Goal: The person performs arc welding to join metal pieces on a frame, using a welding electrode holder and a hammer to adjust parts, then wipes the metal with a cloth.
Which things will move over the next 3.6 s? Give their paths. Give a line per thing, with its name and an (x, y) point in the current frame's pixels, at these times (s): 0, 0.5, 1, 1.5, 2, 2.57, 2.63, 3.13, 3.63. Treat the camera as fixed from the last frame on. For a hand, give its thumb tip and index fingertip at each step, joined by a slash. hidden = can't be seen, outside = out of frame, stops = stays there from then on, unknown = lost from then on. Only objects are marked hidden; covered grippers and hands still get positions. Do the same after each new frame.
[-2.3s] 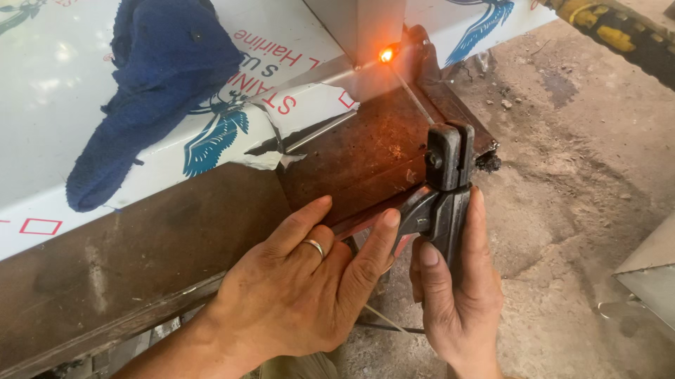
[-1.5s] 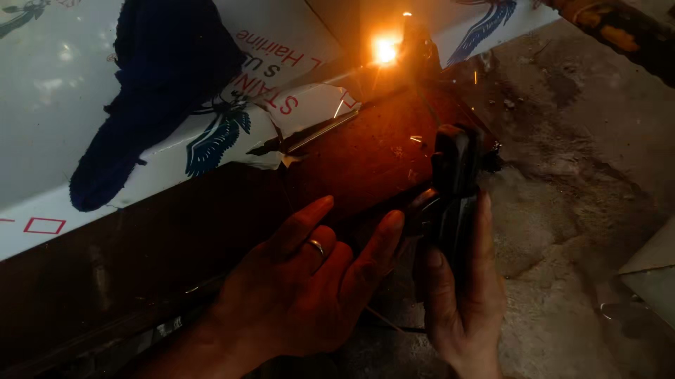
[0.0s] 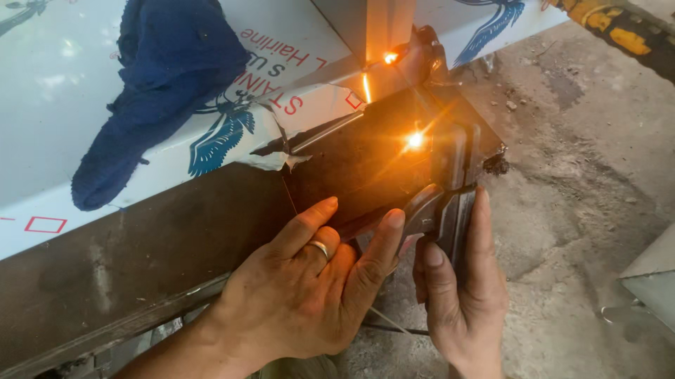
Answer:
black welding electrode holder: (451, 205) (451, 203) (460, 207) (464, 198) (459, 195) (462, 198) (462, 198) (457, 197) (454, 194)
left hand: (357, 263)/(391, 212) (386, 260)/(394, 210) (375, 265)/(398, 212) (390, 269)/(395, 209) (379, 270)/(388, 209) (372, 263)/(396, 214) (369, 263)/(396, 213) (372, 268)/(388, 209) (378, 264)/(387, 207)
right hand: (436, 252)/(487, 196) (432, 249)/(486, 190) (445, 256)/(498, 195) (450, 252)/(508, 185) (445, 247)/(499, 181) (451, 251)/(502, 184) (449, 251)/(502, 183) (444, 250)/(498, 185) (442, 248)/(496, 184)

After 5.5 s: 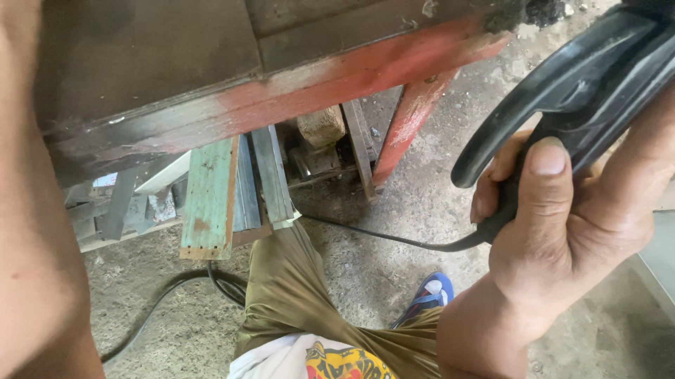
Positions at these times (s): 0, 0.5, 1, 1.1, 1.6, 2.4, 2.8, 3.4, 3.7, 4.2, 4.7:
black welding electrode holder: (606, 89) (641, 109) (658, 94) (664, 102) (661, 109) (595, 107) (592, 109) (596, 106) (599, 109) (603, 108) (609, 109)
right hand: (547, 150)/(673, 91) (602, 161)/outside (594, 147)/outside (596, 144)/outside (592, 157)/outside (540, 166)/outside (537, 165)/outside (540, 164)/outside (542, 163)/outside (545, 164)/outside (549, 165)/outside

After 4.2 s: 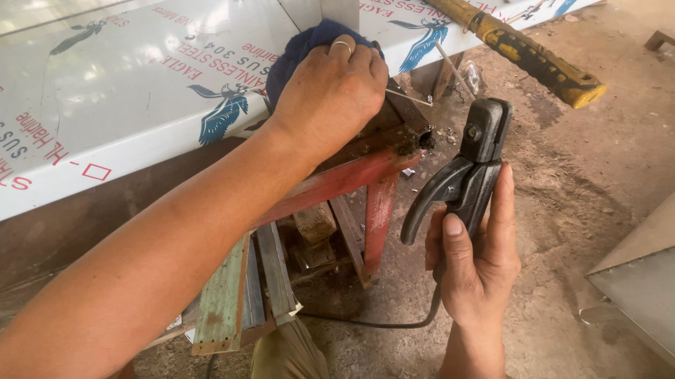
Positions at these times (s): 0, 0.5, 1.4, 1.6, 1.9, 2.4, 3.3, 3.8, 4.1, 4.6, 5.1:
black welding electrode holder: (471, 186) (474, 186) (475, 188) (476, 190) (494, 198) (351, 181) (276, 136) (282, 148) (281, 148) stops
blue cloth: (305, 49) (305, 50) (303, 51) (302, 54) (252, 38) (182, 84) stops
hammer with yellow handle: (489, 29) (489, 29) (489, 29) (489, 29) (489, 29) (489, 29) (399, 141) (397, 135) (406, 131) (397, 136) (400, 132)
thin metal filler rod: (405, 97) (405, 97) (404, 100) (402, 108) (378, 157) (324, 270) (241, 192) (253, 209) stops
left hand: (353, 83)/(359, 71) (353, 83)/(359, 70) (353, 84)/(358, 71) (353, 88)/(354, 76) (258, 75)/(254, 64) (346, 263)/(324, 256) (262, 164)/(248, 189) (267, 172)/(245, 195) (264, 171)/(246, 194) stops
right hand: (452, 221)/(513, 173) (454, 221)/(514, 173) (453, 223)/(515, 175) (454, 225)/(517, 177) (471, 233)/(537, 184) (358, 225)/(394, 157) (389, 221)/(403, 228) (403, 209)/(422, 213) (407, 208)/(426, 215) stops

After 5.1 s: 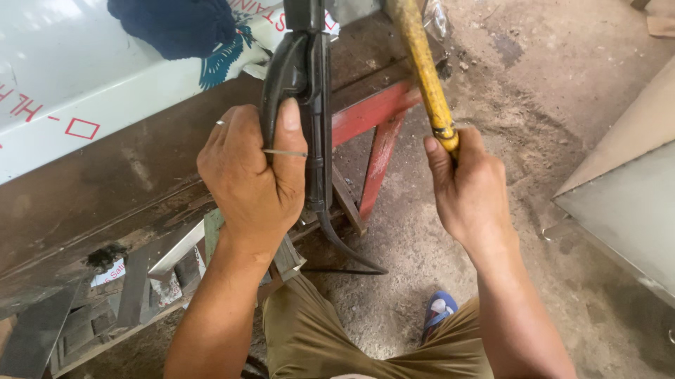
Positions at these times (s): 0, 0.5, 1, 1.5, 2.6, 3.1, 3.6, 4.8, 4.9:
black welding electrode holder: (307, 82) (308, 80) (304, 121) (308, 125) (304, 84) (302, 91) stops
hammer with yellow handle: (422, 58) (420, 60) (446, 119) (441, 117) (412, 59) (458, 39) (461, 32) (501, 13) (483, 17)
thin metal filler rod: (283, 153) (284, 154) (275, 161) (281, 161) (294, 161) (296, 165) (306, 174) (299, 190) (296, 190)
left hand: (293, 108)/(273, 136) (295, 109)/(273, 141) (279, 131)/(278, 105) (280, 133)/(269, 98) (296, 107)/(269, 139) (299, 113)/(271, 146) (303, 113)/(274, 148) (300, 115)/(275, 146) (297, 116)/(273, 144)
right hand: (428, 142)/(445, 149) (431, 143)/(449, 148) (435, 146)/(452, 166) (435, 140)/(452, 156) (420, 142)/(433, 146) (466, 76)/(493, 93) (479, 46)/(513, 39) (496, 48)/(506, 51) (479, 51)/(498, 61)

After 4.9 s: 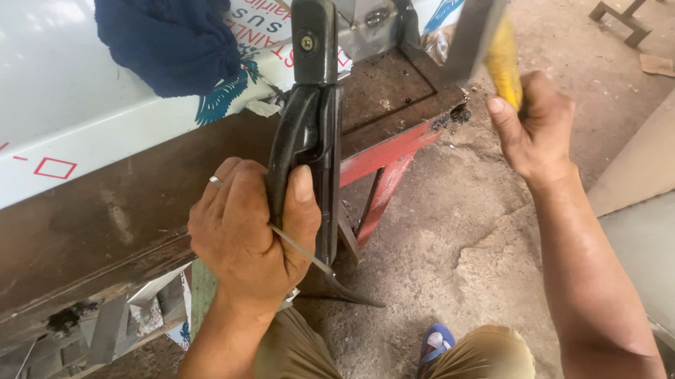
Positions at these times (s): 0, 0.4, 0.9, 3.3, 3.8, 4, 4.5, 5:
black welding electrode holder: (312, 142) (313, 141) (308, 141) (488, 161) (463, 157) (440, 149) (431, 164) (387, 157)
hammer with yellow handle: (501, 63) (459, 66) (456, 59) hidden hidden hidden (640, 10) (640, 10)
thin metal filler rod: (301, 249) (305, 255) (300, 264) hidden hidden hidden (341, 33) (331, 35)
right hand: (493, 94)/(511, 104) (476, 90)/(497, 94) (481, 86)/(504, 86) (469, 198)/(474, 186) (440, 200)/(460, 172) (434, 198)/(466, 167) (414, 218)/(463, 172) (362, 215)/(408, 169)

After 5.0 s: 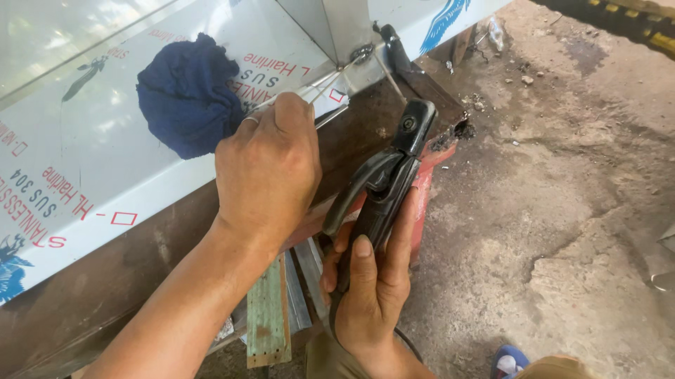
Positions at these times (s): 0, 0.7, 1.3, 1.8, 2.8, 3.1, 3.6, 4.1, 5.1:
black welding electrode holder: (388, 184) (386, 177) (384, 171) (386, 170) (392, 170) (391, 170) (399, 172) (393, 167) (388, 176)
left hand: (306, 108)/(295, 128) (306, 107)/(296, 132) (299, 113)/(298, 128) (300, 116)/(298, 131) (300, 118)/(298, 130) (298, 119)/(299, 132) (302, 130)/(299, 133) (305, 116)/(297, 130) (294, 138)/(295, 145)
right hand: (364, 244)/(414, 194) (361, 238)/(407, 188) (362, 235)/(410, 183) (363, 235)/(411, 185) (370, 236)/(419, 185) (369, 232)/(418, 179) (375, 234)/(426, 173) (373, 233)/(421, 176) (374, 232)/(420, 175)

